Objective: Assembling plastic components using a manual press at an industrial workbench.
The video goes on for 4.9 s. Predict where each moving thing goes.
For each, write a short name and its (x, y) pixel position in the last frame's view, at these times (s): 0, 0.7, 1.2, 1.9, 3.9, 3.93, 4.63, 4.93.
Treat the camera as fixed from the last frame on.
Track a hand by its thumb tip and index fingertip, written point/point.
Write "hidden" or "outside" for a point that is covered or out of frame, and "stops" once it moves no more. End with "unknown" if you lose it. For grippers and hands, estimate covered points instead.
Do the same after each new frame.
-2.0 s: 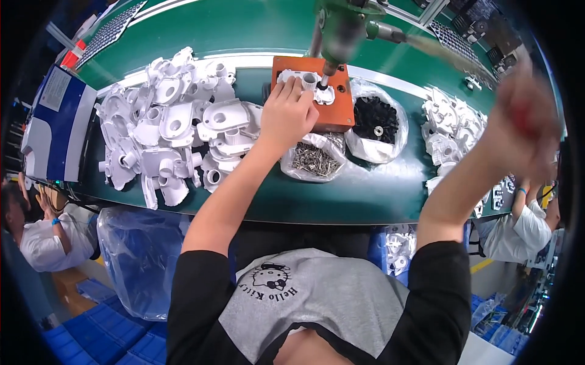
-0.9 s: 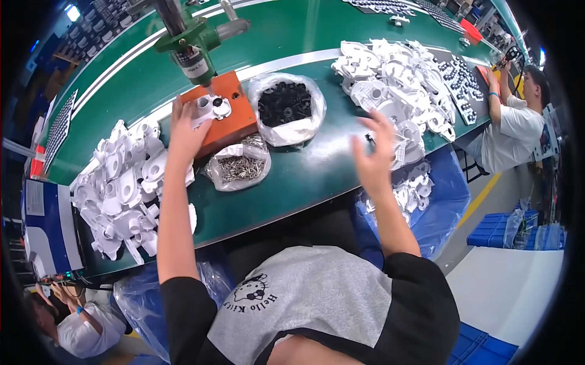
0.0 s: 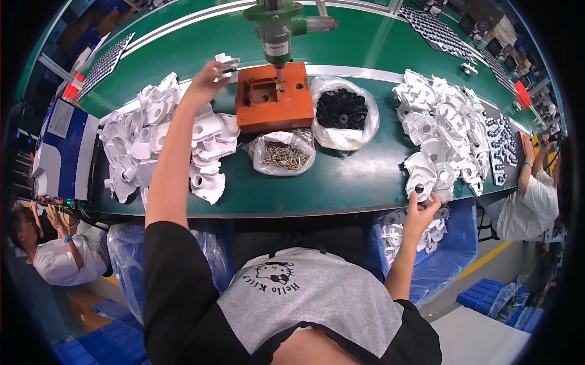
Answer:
white plastic assembly with black wheel: (226, 67) (255, 60) stops
white plastic housing with spout: hidden (191, 101) (269, 163) (297, 170) (266, 89) stops
white plastic cover plate: (420, 177) (412, 170) (307, 162) (317, 168) (284, 93) stops
small black plastic wheel: hidden hidden hidden hidden (351, 108) (349, 107) (286, 84) (282, 86)
left hand: (226, 79)/(218, 69) (191, 106)/(189, 79) (245, 134)/(255, 115) (292, 177)/(289, 151) (272, 103)/(268, 97) stops
right hand: (415, 193)/(429, 192) (428, 181)/(432, 166) (304, 153)/(309, 127) (314, 135)/(320, 106) (349, 114)/(351, 103) (347, 111)/(349, 101) (286, 83)/(288, 79) (286, 96)/(283, 88)

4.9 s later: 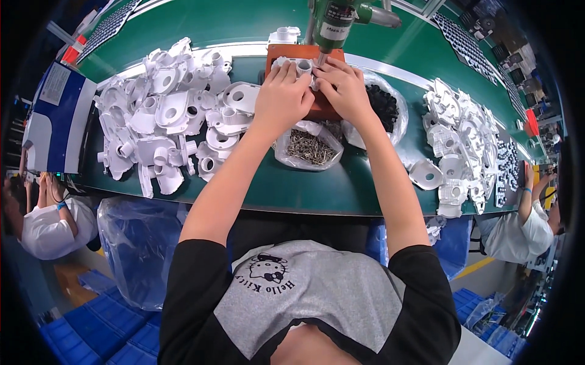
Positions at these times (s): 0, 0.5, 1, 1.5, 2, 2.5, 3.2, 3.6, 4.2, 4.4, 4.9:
small metal pin: hidden hidden hidden hidden (309, 142) (319, 125) (329, 119) (333, 105) (335, 61) (326, 64) (323, 66)
right hand: (318, 82)/(315, 72) (308, 152)/(312, 145) (306, 151)/(309, 148) (307, 153)/(310, 148) (313, 145)/(312, 141) (326, 128)/(322, 122) (332, 118)/(333, 109) (336, 109)/(335, 102) (338, 63)/(334, 61) (330, 62)/(328, 59) (324, 65)/(324, 63)

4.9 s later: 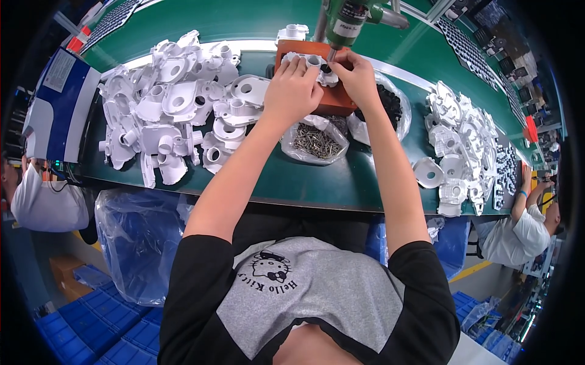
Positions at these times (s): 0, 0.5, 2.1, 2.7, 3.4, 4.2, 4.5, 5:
metal press lever with red grip: (396, 5) (396, 5) (416, 89) outside stops
white plastic housing with spout: (310, 67) (308, 68) (314, 62) (315, 65) (277, 22) (319, 8) stops
white plastic cover plate: (328, 78) (323, 79) (325, 77) (323, 78) (275, 22) hidden hidden hidden
white plastic housing with spout: (249, 89) (249, 89) (249, 89) (249, 89) (249, 89) (243, 108) (243, 98) (253, 58)
white plastic cover plate: (428, 172) (428, 172) (428, 172) (428, 172) (428, 172) (428, 172) (407, 165) (382, 153)
left hand: (312, 81)/(309, 70) (311, 80)/(306, 73) (307, 82)/(304, 70) (314, 78)/(302, 54) (279, 22)/(273, 26) (270, 95)/(255, 74) (260, 109)/(256, 73) (237, 43)/(225, 32)
right hand: (330, 63)/(331, 61) (332, 76)/(327, 67) (429, 177)/(421, 183) (403, 38)/(389, 21) (386, 189)/(385, 186) (413, 184)/(434, 169) (402, 172)/(415, 156) (388, 170)/(384, 148)

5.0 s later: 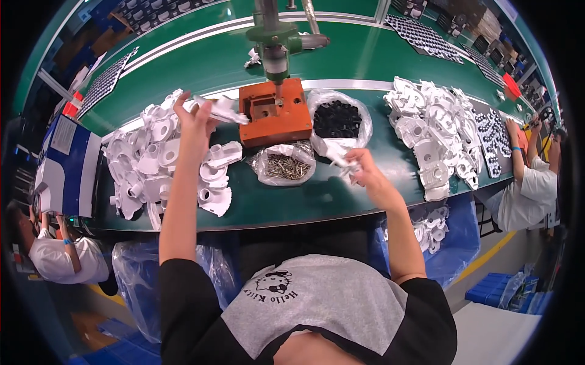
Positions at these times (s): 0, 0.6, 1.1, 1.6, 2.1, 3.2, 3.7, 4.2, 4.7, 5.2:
white plastic housing with spout: (218, 110) (303, 171) (302, 182) (266, 108) stops
white plastic cover plate: (342, 160) (326, 165) (307, 176) (278, 109) (280, 102) (278, 110) stops
small black plastic wheel: hidden hidden hidden hidden (337, 116) (283, 100) stops
left hand: (202, 101)/(193, 93) (300, 187)/(296, 169) (296, 195)/(293, 187) (260, 123)/(260, 118) (263, 113)/(260, 110) (274, 118)/(269, 113) stops
right hand: (352, 173)/(345, 156) (310, 192)/(318, 139) (294, 196)/(305, 168) (340, 119)/(345, 115) (334, 119)/(338, 116) (285, 100)/(285, 93) (283, 105)/(284, 100) (285, 102)/(287, 99) (284, 108)/(283, 104) (284, 175)/(279, 169)

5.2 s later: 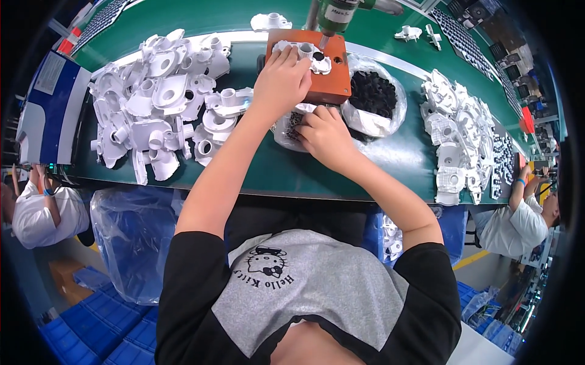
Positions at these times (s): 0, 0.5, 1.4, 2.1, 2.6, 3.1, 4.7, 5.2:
metal press lever with red grip: hidden hidden hidden outside (413, 65) outside outside outside
white plastic housing with spout: (303, 55) (302, 54) (300, 53) (299, 52) (304, 49) (312, 52) (387, 7) (387, 7)
small metal pin: hidden (320, 94) (324, 52) (320, 57) (320, 57) (320, 57) hidden hidden
white plastic housing with spout: hidden hidden hidden hidden hidden hidden (301, 128) (320, 128)
white plastic cover plate: hidden hidden hidden hidden hidden hidden (438, 94) (341, 133)
left hand: (306, 69)/(302, 64) (307, 69)/(302, 64) (308, 71)/(304, 63) (307, 75)/(302, 71) (308, 72)/(304, 64) (306, 65)/(302, 39) (291, 121)/(294, 112) (314, 136)/(311, 104)
right hand: (303, 139)/(300, 131) (324, 95)/(322, 90) (325, 51)/(325, 49) unknown

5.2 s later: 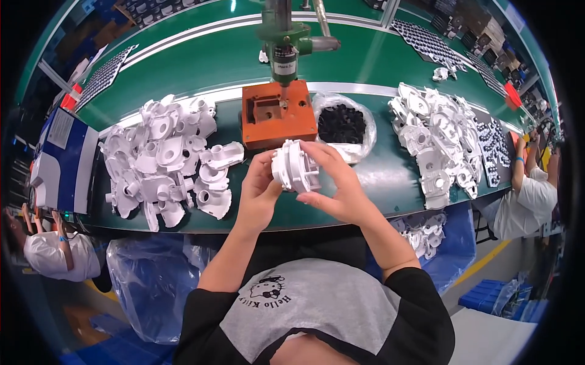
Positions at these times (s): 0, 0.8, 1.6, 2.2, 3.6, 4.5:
white plastic housing with spout: (286, 167) (273, 146) (274, 103) stops
white plastic cover plate: (304, 168) (285, 149) (288, 107) (290, 113) stops
small black plastic wheel: hidden hidden (361, 115) (298, 103) (286, 104) (286, 104)
left hand: (282, 175)/(278, 149) (270, 158)/(261, 147) (274, 116)/(272, 112) (275, 123)/(272, 117) (273, 116)/(269, 109) (274, 116)/(269, 107)
right hand: (300, 202)/(302, 146) (321, 158)/(333, 121) (358, 115)/(359, 115) (301, 99)/(304, 96) (284, 164)/(284, 159) (292, 98)/(294, 97)

